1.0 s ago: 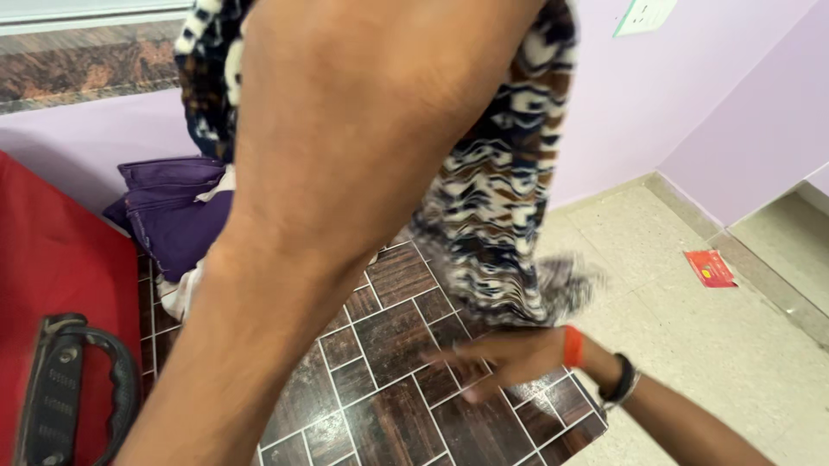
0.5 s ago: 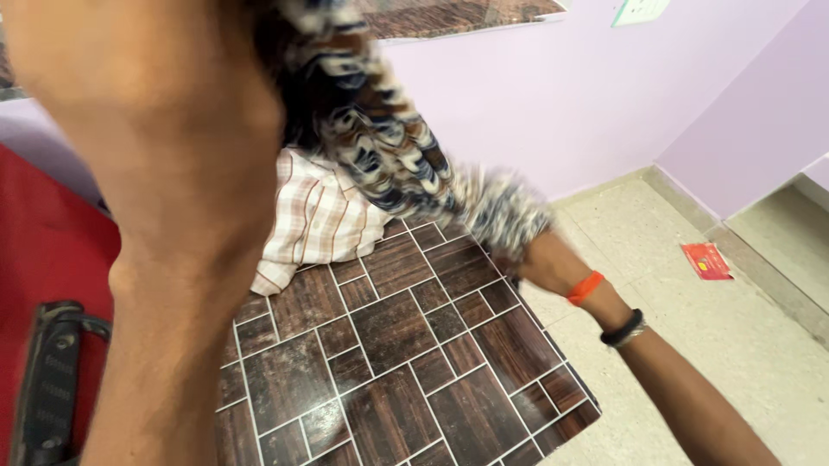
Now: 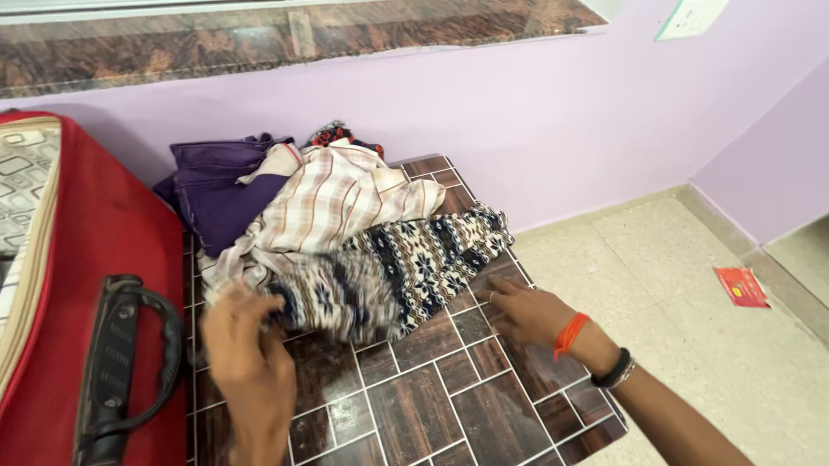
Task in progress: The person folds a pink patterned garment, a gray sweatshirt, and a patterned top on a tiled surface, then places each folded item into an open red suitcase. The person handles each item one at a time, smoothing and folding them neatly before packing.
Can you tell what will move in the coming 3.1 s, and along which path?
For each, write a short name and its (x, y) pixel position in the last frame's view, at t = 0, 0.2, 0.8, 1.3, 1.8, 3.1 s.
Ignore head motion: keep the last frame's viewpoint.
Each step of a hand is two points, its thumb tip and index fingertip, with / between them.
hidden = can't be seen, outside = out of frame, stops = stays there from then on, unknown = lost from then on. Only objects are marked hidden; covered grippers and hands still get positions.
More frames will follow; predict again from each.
navy, cream and brown patterned top: (382, 274) (355, 302) (367, 349) (377, 359) (367, 333) (368, 319)
left hand: (259, 331)/(273, 304) (241, 392)/(247, 358) (262, 443)/(267, 414) (287, 344)/(262, 320) (246, 354)/(238, 313) (277, 327)/(264, 304)
right hand: (496, 326)/(481, 289) (472, 287)/(472, 258) (477, 315)/(498, 323) (461, 344)/(442, 291) (447, 321)/(435, 272) (486, 263)/(483, 252)

